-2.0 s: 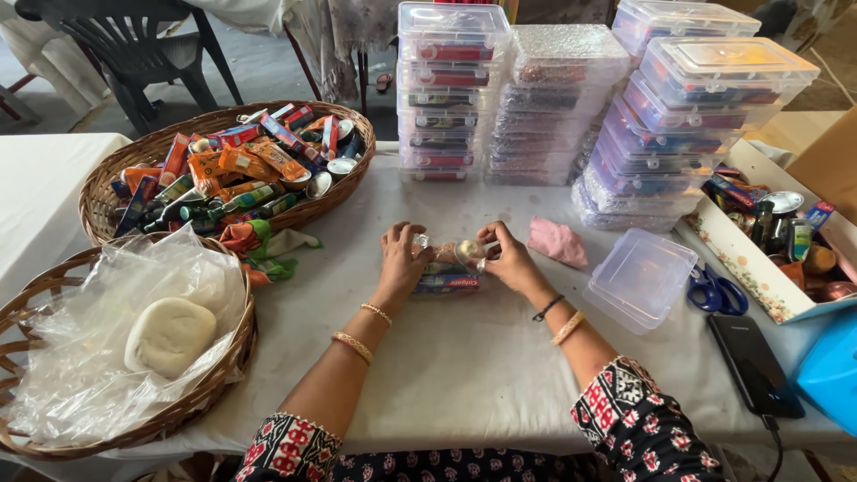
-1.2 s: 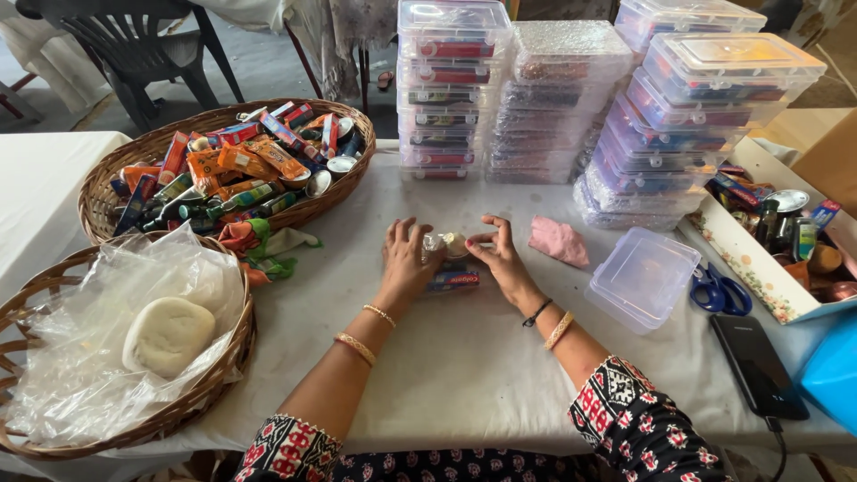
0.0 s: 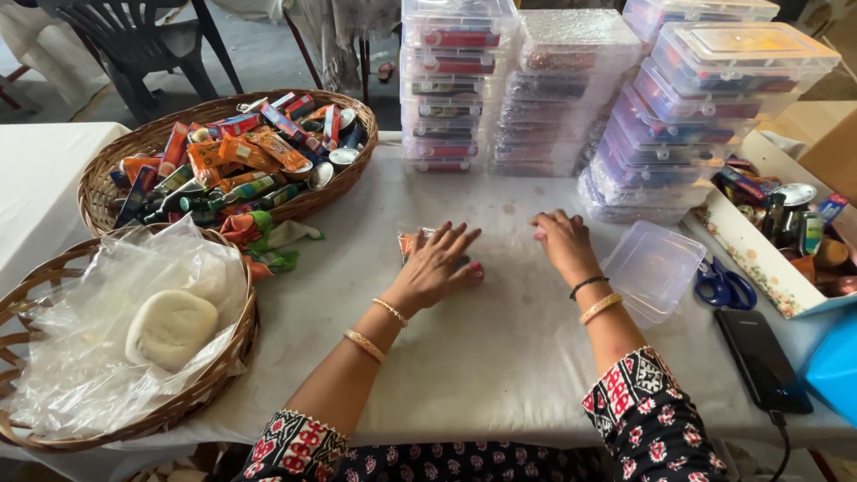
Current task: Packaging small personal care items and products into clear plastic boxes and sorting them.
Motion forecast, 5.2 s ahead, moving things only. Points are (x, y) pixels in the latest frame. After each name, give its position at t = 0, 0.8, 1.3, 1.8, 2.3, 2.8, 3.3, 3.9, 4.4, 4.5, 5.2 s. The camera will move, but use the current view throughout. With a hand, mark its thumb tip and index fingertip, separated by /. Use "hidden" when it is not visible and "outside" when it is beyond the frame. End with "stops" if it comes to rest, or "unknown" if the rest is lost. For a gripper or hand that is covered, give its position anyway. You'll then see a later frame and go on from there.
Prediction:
pink cloth: (546, 236) (629, 219) (579, 221) (578, 188) (477, 212) (537, 205) (538, 201) (528, 200) (528, 197) (531, 197) (569, 176)
clear plastic box with hinged lid: (652, 270) (652, 270) (545, 258) (537, 228) (508, 225) (507, 222) (496, 210) (515, 213) (510, 216) (502, 216) (476, 215)
left hand: (479, 271)/(475, 233) (486, 280)/(497, 258) (501, 286)/(508, 260) (492, 266)/(470, 213) (481, 261)/(463, 211) (478, 265)/(463, 216) (491, 278)/(468, 209) (474, 253)/(470, 211) (477, 256)/(461, 208) (448, 228)/(442, 204) (401, 214)/(431, 204)
right hand: (540, 233)/(536, 220) (626, 216)/(628, 212) (570, 223)/(582, 229) (567, 195)/(574, 198) (483, 237)/(476, 198) (557, 191)/(534, 186) (546, 195)/(552, 177) (537, 210)/(519, 182) (524, 216)/(527, 181) (531, 215)/(523, 182) (536, 196)/(560, 176)

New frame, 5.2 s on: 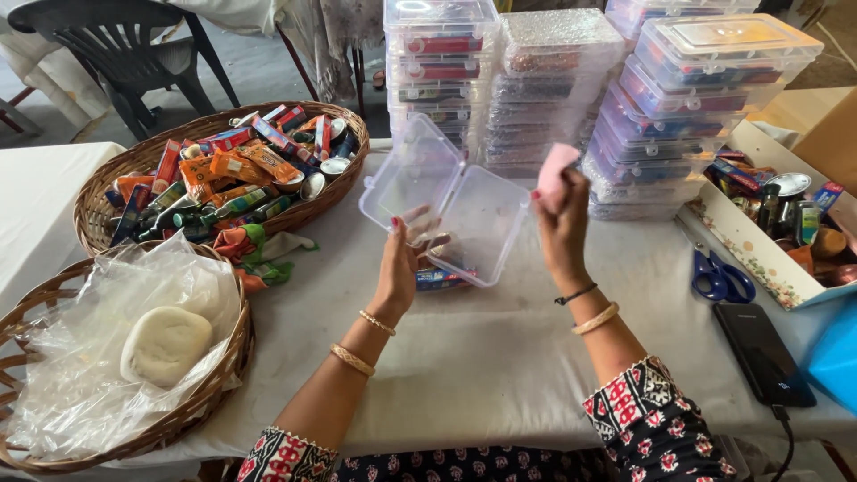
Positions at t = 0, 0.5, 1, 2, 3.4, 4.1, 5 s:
clear plastic pouch of small toiletries: (435, 264) (435, 264) (435, 264) (435, 264) (435, 264) (434, 261) (516, 191)
pink cloth: (556, 173) (462, 211) (451, 291) (453, 208) (526, 232) (560, 231) (560, 231)
clear plastic box with hinged lid: (462, 217) (442, 219) (453, 231) (471, 264) (415, 228) (426, 247) (430, 262)
left hand: (393, 219)/(424, 208) (382, 218)/(420, 209) (386, 224)/(424, 217) (415, 232)/(448, 230) (313, 208)/(356, 199) (336, 210)/(379, 214) (397, 239)/(353, 195)
right hand: (528, 195)/(551, 173) (468, 263)/(460, 250) (451, 289)/(450, 277) (457, 263)/(439, 242) (537, 216)/(539, 211) (462, 224)/(457, 227) (563, 159)/(560, 166)

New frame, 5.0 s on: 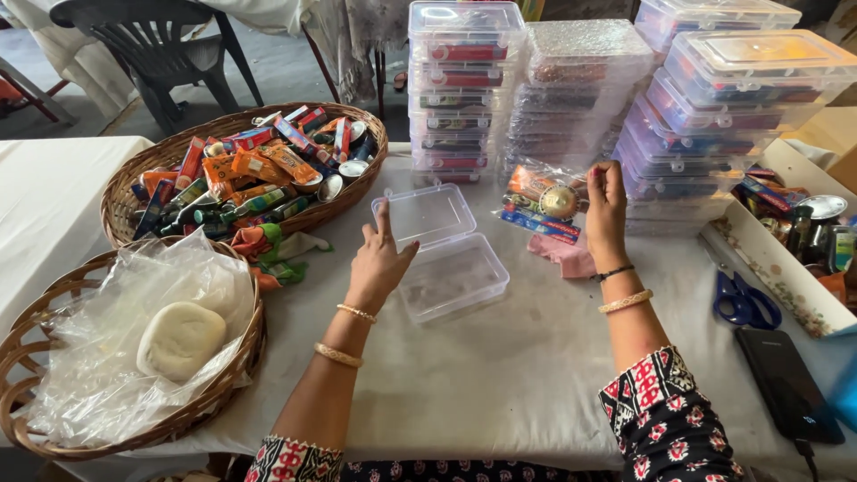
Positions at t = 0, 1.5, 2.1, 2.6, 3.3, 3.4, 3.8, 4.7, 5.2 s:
clear plastic pouch of small toiletries: (542, 201) (481, 262) (484, 262) (490, 262) (490, 265) (492, 264) (490, 264) (483, 266) (479, 267)
clear plastic box with hinged lid: (449, 268) (475, 258) stops
left hand: (417, 243)/(375, 197) (468, 279)/(461, 246) (467, 278)/(462, 251) (484, 284)/(489, 260) (485, 286)/(498, 258) (485, 286)/(496, 259) (485, 285)/(496, 260) (472, 277)/(462, 249) (455, 276)/(460, 249)
right hand: (591, 170)/(588, 177) (489, 228)/(493, 220) (503, 262)/(497, 225) (509, 249)/(515, 229) (503, 253)/(510, 228) (500, 251)/(511, 228) (505, 260)/(510, 226) (514, 283)/(495, 238) (511, 281)/(498, 236)

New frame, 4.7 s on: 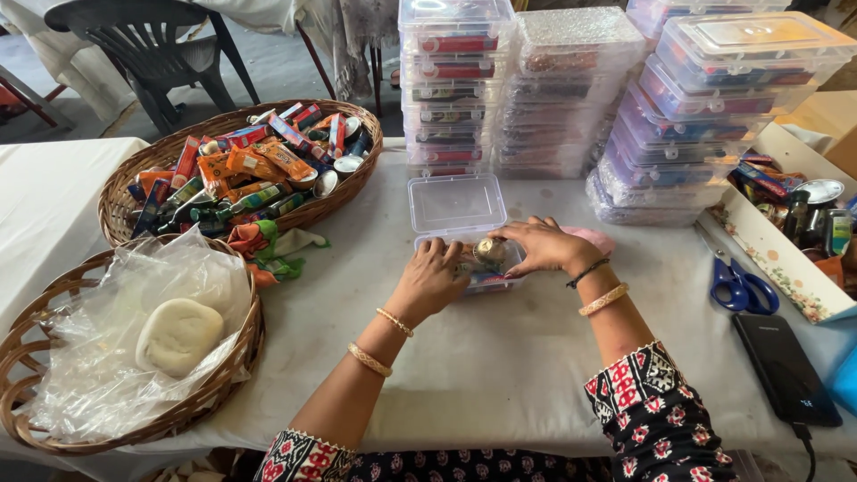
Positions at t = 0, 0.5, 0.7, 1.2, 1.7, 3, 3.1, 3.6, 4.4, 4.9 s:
clear plastic pouch of small toiletries: (478, 264) (473, 265) (467, 263) (467, 263) (467, 263) (469, 238) (470, 238) (470, 235) stops
pink cloth: (589, 242) (589, 242) (589, 242) (589, 242) (589, 242) (589, 242) (589, 242) (589, 242) (589, 242) (581, 261)
clear plastic box with hinged lid: (467, 258) (467, 258) (467, 259) (467, 258) (470, 260) (471, 236) stops
left hand: (467, 276)/(456, 247) (450, 274)/(454, 248) (433, 244)/(420, 210) (401, 220)/(394, 191) (423, 224)/(435, 233) (444, 268)/(434, 228) (443, 271)/(435, 228) (440, 246)/(419, 221) (428, 242)/(412, 214) (426, 240)/(415, 219)
right hand: (509, 280)/(490, 236) (506, 278)/(492, 233) (503, 262)/(497, 234) (512, 243)/(510, 231) (520, 218)/(518, 225) (504, 268)/(501, 222) (504, 269)/(501, 222) (498, 265)/(501, 221) (492, 246)/(497, 214) (545, 261)/(556, 231)

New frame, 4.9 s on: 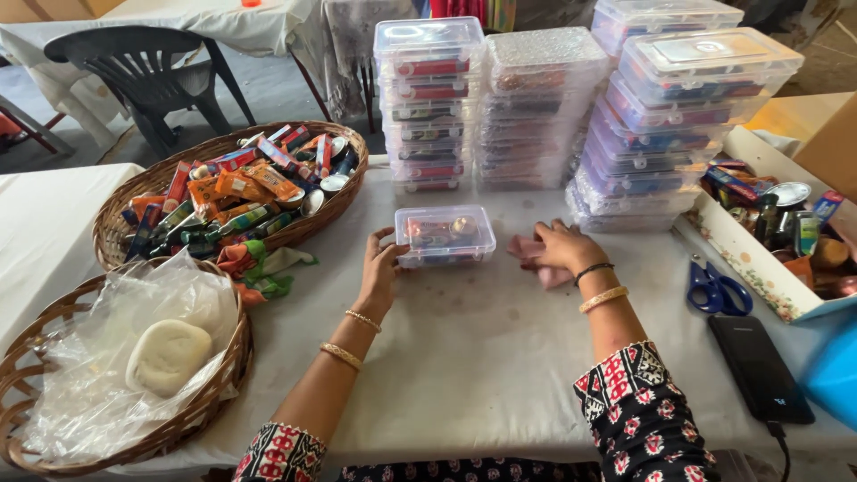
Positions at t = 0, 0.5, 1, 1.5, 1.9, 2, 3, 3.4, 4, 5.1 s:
clear plastic pouch of small toiletries: (443, 237) (523, 201) (525, 206) (518, 166) (546, 21) (550, 23) (566, 34) stops
pink cloth: (541, 258) (564, 262) (566, 264) (561, 267) (561, 269) (561, 269) (555, 270) (554, 274) (552, 276) (557, 245)
clear plastic box with hinged lid: (445, 236) (526, 198) (529, 204) (520, 166) (549, 18) (551, 21) (566, 32) stops
left hand: (405, 246)/(395, 227) (489, 210)/(476, 193) (488, 212)/(477, 198) (456, 176)/(451, 156) (502, 30)/(481, 20) (506, 26)/(484, 16) (519, 123)/(511, 112) (458, 267)/(453, 241) (457, 268)/(449, 235) (462, 276)/(455, 240)
right hand: (523, 261)/(533, 232) (529, 269)/(535, 256) (528, 271)/(535, 260) (525, 274)/(533, 259) (522, 274)/(528, 262) (522, 274)/(528, 261) (522, 275)/(526, 261) (526, 275)/(531, 261) (532, 272)/(543, 263) (590, 192)/(595, 190)

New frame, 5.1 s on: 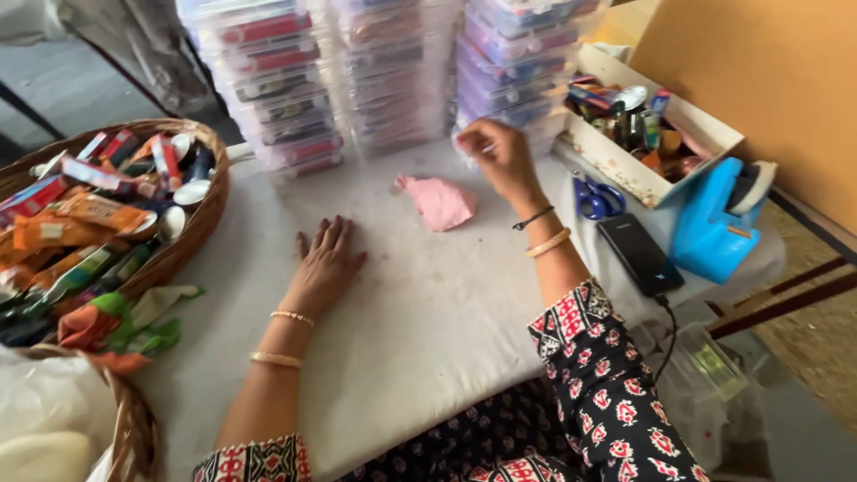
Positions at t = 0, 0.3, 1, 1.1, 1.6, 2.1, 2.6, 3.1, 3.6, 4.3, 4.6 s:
small orange packet: hidden hidden hidden (654, 146) (665, 133) (406, 232) (323, 225) (319, 228) (320, 223) (321, 227) (326, 226)
small dark green bottle: hidden hidden hidden hidden hidden hidden hidden (641, 119) (396, 227) (383, 237) (383, 237)
left hand: (364, 255)/(347, 220) (369, 257)/(351, 221) (370, 254)/(353, 220) (370, 253)/(353, 219) (372, 251)/(356, 220) (425, 263)/(402, 208) (340, 227)/(330, 222) (336, 232)/(306, 208) (339, 235)/(305, 201) (333, 238)/(307, 204) (339, 239)/(316, 205)
right hand: (462, 142)/(466, 139) (641, 79)/(643, 91) (649, 134)/(675, 124) (635, 150)/(663, 139) (679, 107)/(682, 100) (421, 213)/(411, 202) (630, 107)/(641, 107) (647, 98)/(641, 93) (385, 210)/(373, 192) (660, 75)/(662, 80) (643, 85)/(642, 75)

